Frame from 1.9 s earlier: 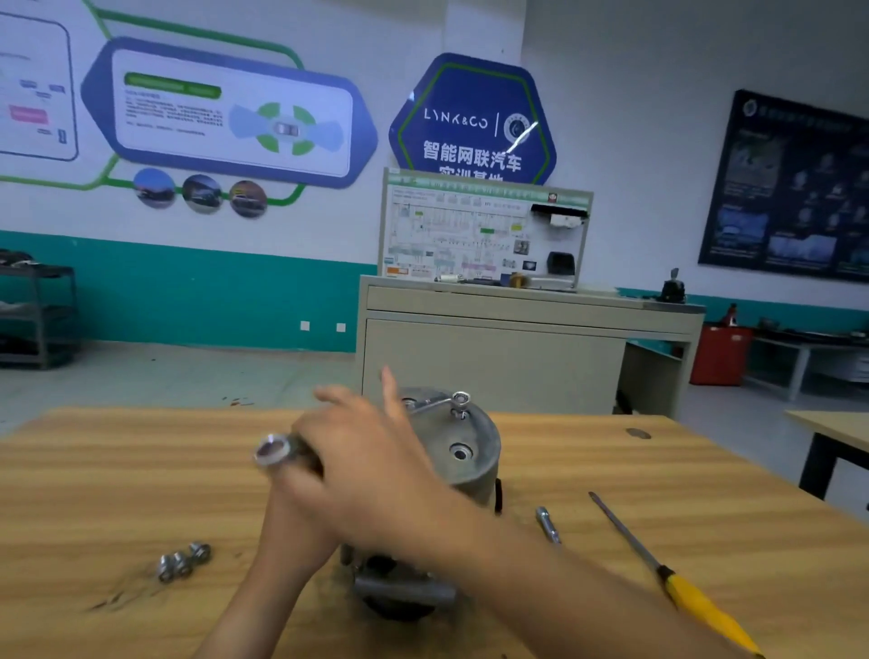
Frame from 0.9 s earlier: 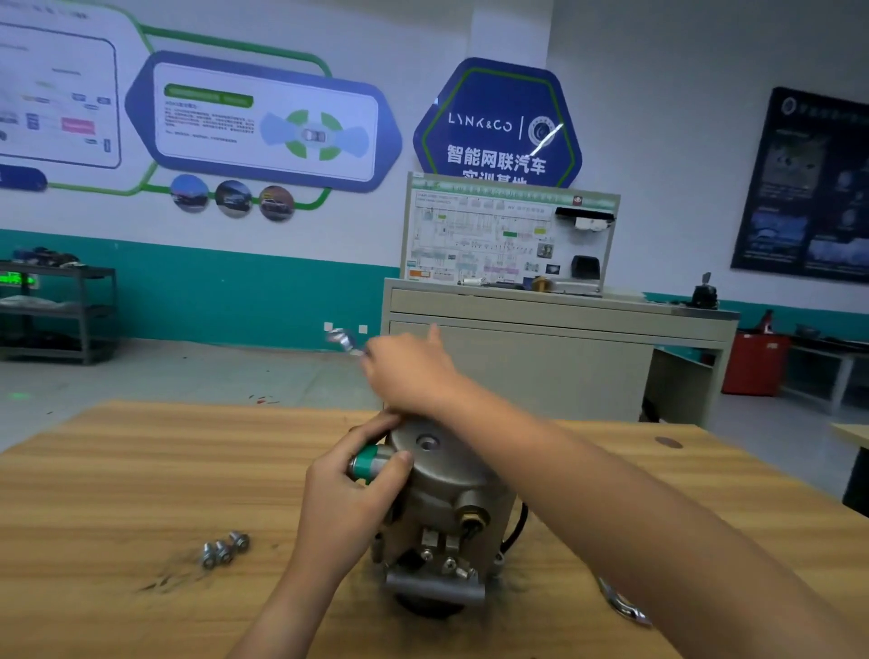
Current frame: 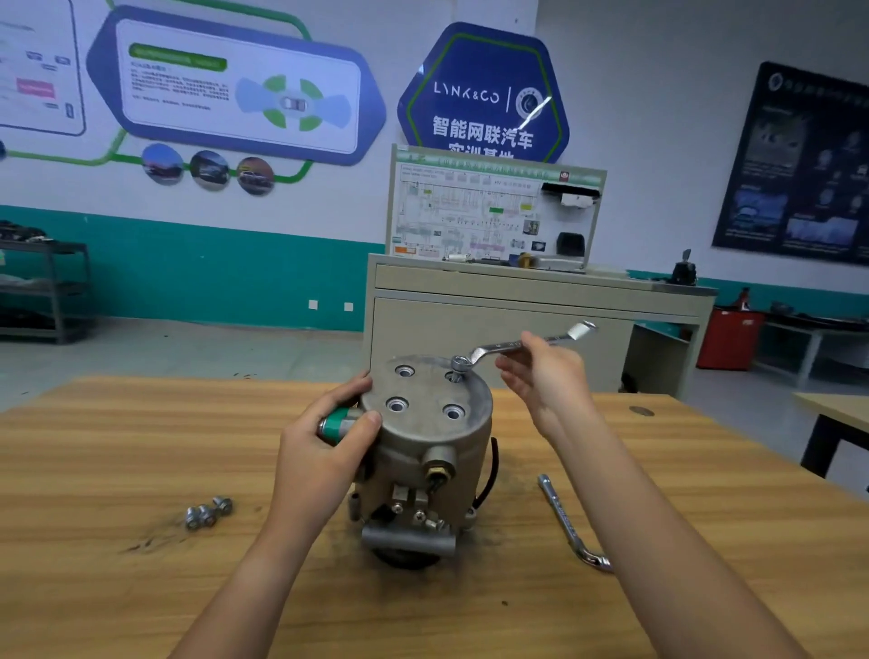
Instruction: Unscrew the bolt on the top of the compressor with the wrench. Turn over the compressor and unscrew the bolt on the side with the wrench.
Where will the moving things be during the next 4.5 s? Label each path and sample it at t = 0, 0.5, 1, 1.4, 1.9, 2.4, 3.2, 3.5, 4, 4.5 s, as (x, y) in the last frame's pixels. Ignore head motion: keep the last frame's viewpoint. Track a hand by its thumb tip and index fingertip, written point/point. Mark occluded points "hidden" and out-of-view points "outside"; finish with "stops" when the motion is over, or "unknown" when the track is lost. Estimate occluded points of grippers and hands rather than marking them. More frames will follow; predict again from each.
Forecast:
gray metal compressor: (422, 459) (421, 461) (415, 461) (416, 461) (426, 461) (413, 463) (401, 470) (403, 466) (393, 462) (416, 462)
silver offset ring wrench: (523, 345) (438, 319) (588, 394) (592, 502) (597, 513) (604, 529) stops
silver bolt: (458, 372) (453, 373) (453, 373) (453, 373) (453, 373) (423, 308) (152, 528) (172, 518) (178, 521) (185, 524)
left hand: (373, 410)/(376, 377) (377, 409)/(377, 374) (358, 411)/(359, 377) (357, 411)/(360, 380) (364, 368)/(374, 350) (442, 323)/(448, 318) (162, 529)/(162, 526) (179, 524)/(180, 502) (248, 460)/(236, 416) (410, 447)/(400, 395)
right hand: (520, 336)/(513, 343) (433, 314)/(431, 319) (587, 406)/(584, 393) (599, 504)/(604, 516) (464, 378)/(489, 338) (399, 409)/(474, 331) (403, 417)/(468, 334) (405, 412)/(470, 333) (400, 379)/(425, 347) (449, 467)/(443, 407)

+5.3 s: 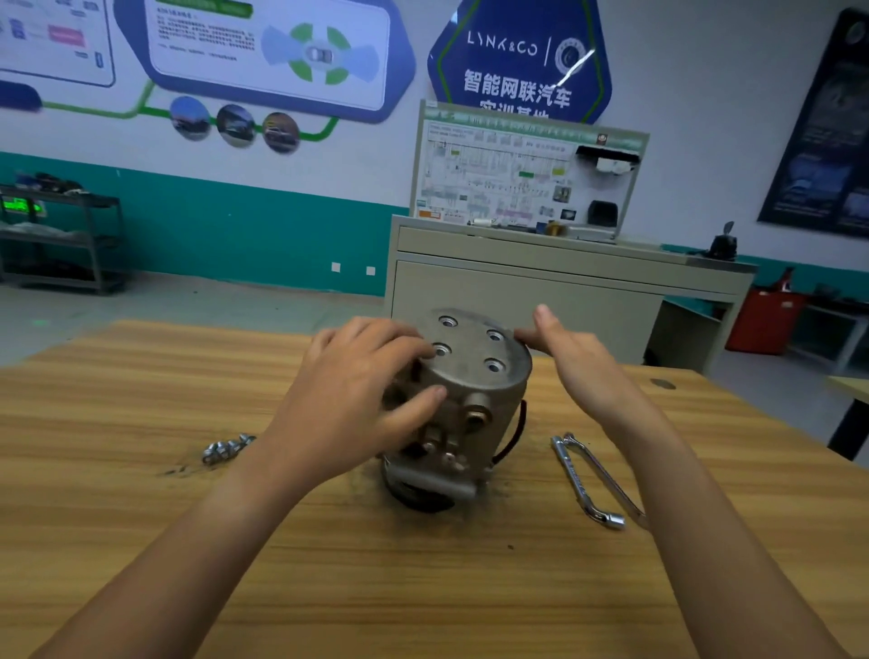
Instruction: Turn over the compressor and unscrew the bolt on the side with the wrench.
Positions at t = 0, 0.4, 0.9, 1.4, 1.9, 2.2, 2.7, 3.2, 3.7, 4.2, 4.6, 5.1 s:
gray metal compressor: (451, 410) (459, 408) (458, 409) (448, 410) (411, 402) (422, 391) (426, 391) (430, 381) (437, 375) (425, 371) (419, 366) (436, 366)
left hand: (444, 386)/(434, 356) (410, 371)/(409, 340) (434, 410)/(413, 348) (443, 409)/(425, 371) (359, 356)/(367, 325) (378, 313)/(397, 297) (389, 306)/(407, 295) (389, 298)/(409, 294) (396, 293)/(416, 292) (385, 345)/(386, 323) (381, 372)/(374, 341) (391, 350)/(406, 350)
right hand: (528, 303)/(490, 331) (544, 339)/(533, 321) (538, 354)/(534, 332) (506, 371)/(510, 332) (454, 334)/(452, 316) (479, 315)/(469, 308) (488, 313)/(473, 308) (486, 298)/(469, 302) (480, 289)/(473, 299) (484, 288)/(467, 301) (482, 289)/(466, 302) (499, 287)/(488, 308)

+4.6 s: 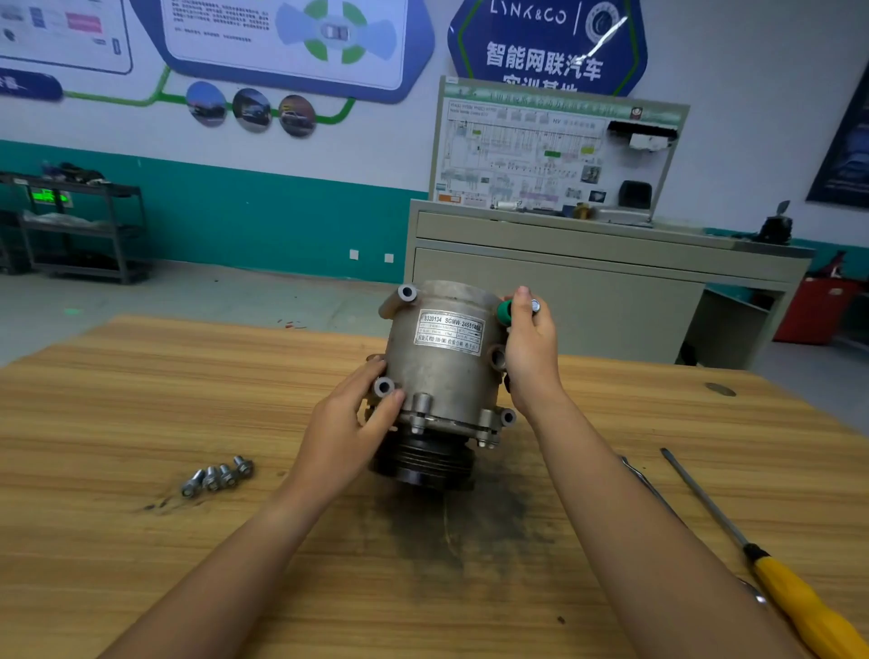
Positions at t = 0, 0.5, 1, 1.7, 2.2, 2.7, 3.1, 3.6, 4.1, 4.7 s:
gray metal compressor: (443, 383) (464, 384) (470, 387) (463, 395) stops
left hand: (397, 390)/(388, 350) (408, 362)/(427, 363) (424, 350)/(441, 365) (406, 333)/(431, 354) (415, 359)/(415, 371) (418, 357)/(426, 341) (416, 355)/(427, 355) (417, 355)/(428, 364) (417, 358)/(428, 364) (412, 353)/(417, 391)
right hand: (520, 287)/(500, 303) (541, 283)/(526, 309) (540, 291)/(530, 313) (517, 329)/(512, 359) (526, 371)/(518, 374) (526, 376)/(516, 380) (524, 378)/(517, 380) (519, 388)/(499, 399) (524, 386)/(513, 388) (522, 389)/(512, 385)

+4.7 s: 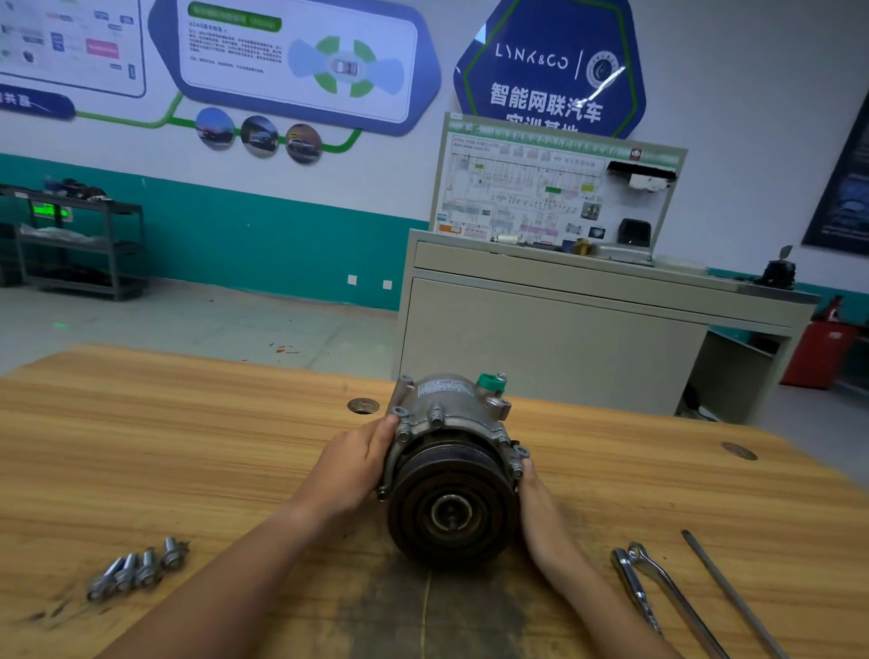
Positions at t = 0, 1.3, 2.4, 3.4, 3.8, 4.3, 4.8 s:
gray metal compressor: (452, 466) (446, 533) (430, 523) (429, 517) (426, 545) (399, 545) (442, 523)
silver offset ring wrench: (684, 607) (684, 607) (684, 607) (671, 563) (553, 555) (524, 535) (582, 518)
left hand: (392, 415)/(397, 458) (375, 436)/(347, 557) (346, 439)/(346, 497) (350, 452)/(384, 439) (336, 471)/(351, 423) (370, 595)/(300, 439) (455, 554)/(338, 454)
right hand: (521, 458)/(510, 448) (568, 509)/(507, 582) (538, 486)/(497, 541) (708, 587)/(698, 590) (488, 572)/(522, 571) (452, 536)/(494, 553) (519, 495)/(568, 523)

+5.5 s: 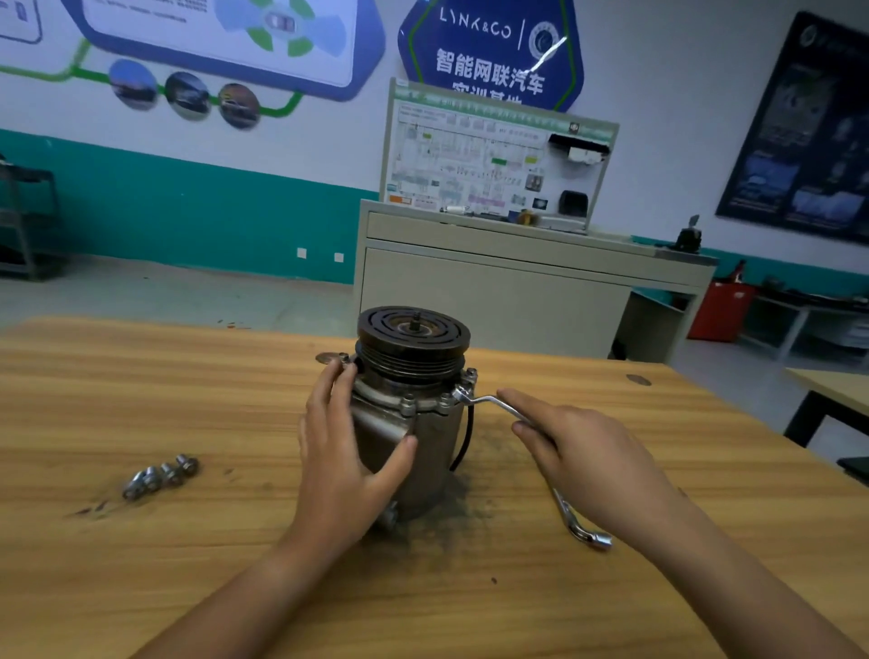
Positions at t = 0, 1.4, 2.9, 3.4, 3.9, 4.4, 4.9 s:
silver offset ring wrench: (527, 421) (606, 341) (516, 435) (553, 440) (567, 438) (585, 419) (529, 387)
left hand: (417, 438)/(358, 360) (408, 443)/(377, 382) (411, 447)/(345, 352) (410, 434)/(340, 352) (435, 435)/(349, 349) (447, 425)/(381, 332) (433, 479)/(443, 429)
right hand: (507, 412)/(484, 367) (597, 323)/(655, 251) (507, 417)/(477, 376) (526, 421)/(482, 352) (531, 407)/(495, 349) (528, 400)/(515, 371) (546, 405)/(524, 371)

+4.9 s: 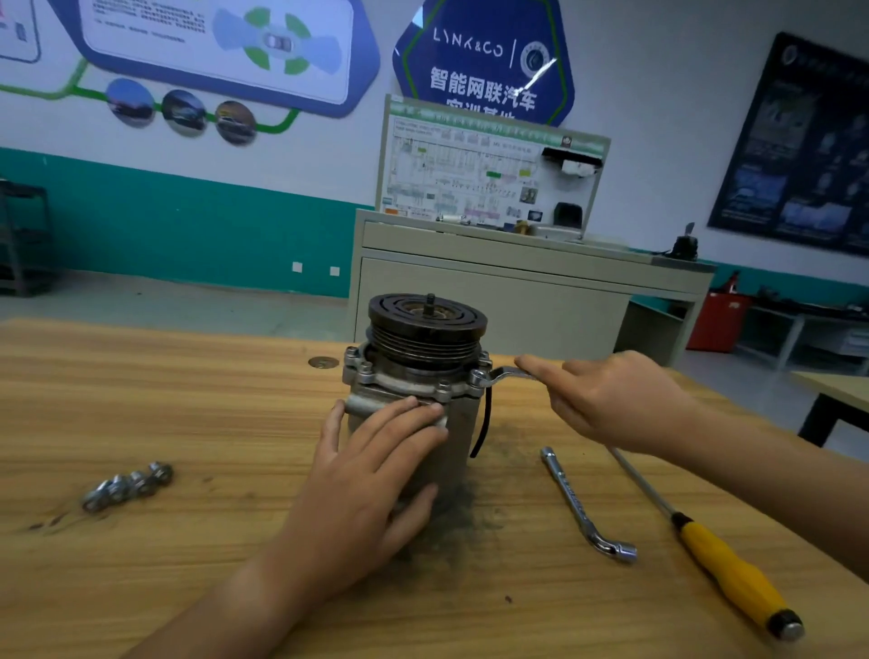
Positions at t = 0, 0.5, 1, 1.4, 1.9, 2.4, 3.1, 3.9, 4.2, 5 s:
silver offset ring wrench: (543, 375) (536, 325) (590, 414) (601, 392) (502, 344) (551, 386) (524, 381) (504, 343) (608, 271) (525, 386)
left hand: (436, 483)/(447, 426) (433, 483)/(447, 428) (414, 470)/(428, 420) (430, 462)/(436, 424) (380, 411)/(337, 337) (389, 432)/(359, 354) (390, 437)/(358, 356) (383, 432)/(363, 352) (384, 438)/(360, 362) (380, 436)/(356, 364)
right hand: (559, 401)/(533, 363) (529, 354)/(530, 337) (553, 407)/(523, 361) (532, 398)/(520, 363) (511, 343)/(473, 321) (553, 396)/(527, 347) (535, 391)/(520, 367) (515, 350)/(487, 328) (582, 286)/(570, 261) (554, 402)/(534, 379)

